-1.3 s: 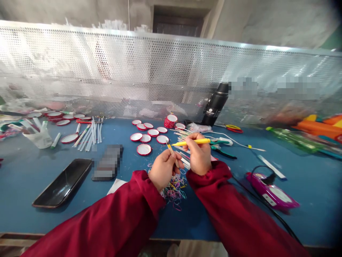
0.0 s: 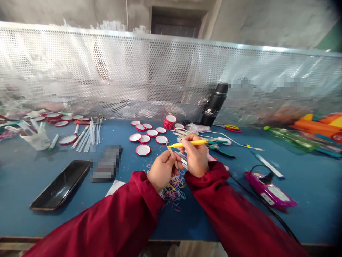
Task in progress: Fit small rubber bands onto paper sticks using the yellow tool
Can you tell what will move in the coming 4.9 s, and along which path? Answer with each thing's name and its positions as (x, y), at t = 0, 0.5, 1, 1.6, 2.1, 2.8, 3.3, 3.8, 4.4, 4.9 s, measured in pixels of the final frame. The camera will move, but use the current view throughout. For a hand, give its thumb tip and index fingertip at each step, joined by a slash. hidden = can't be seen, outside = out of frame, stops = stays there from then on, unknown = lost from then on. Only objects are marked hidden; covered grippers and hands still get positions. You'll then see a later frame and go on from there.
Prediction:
yellow pen-shaped tool: (188, 143) (189, 143) (192, 141) (195, 139) (187, 145) (187, 165) (178, 157) (178, 155) (174, 161) (175, 161)
small yellow paper stick: (170, 151) (170, 151) (166, 147) (155, 139) (138, 133) (156, 151) (156, 156) (149, 152) (146, 149) (149, 150)
left hand: (177, 154)/(180, 159) (177, 154)/(179, 159) (170, 148)/(174, 153) (160, 140)/(163, 143) (148, 135)/(151, 136) (162, 155)/(163, 155) (173, 159)/(167, 159) (164, 150)/(160, 152) (160, 146)/(154, 149) (164, 149)/(160, 153)
right hand: (184, 139)/(184, 142) (184, 139)/(184, 142) (187, 137)/(188, 140) (190, 136)/(191, 136) (191, 145)/(191, 145) (184, 165)/(187, 167) (172, 157)/(175, 164) (178, 152)/(175, 159) (174, 163)/(171, 162) (174, 162)/(172, 161)

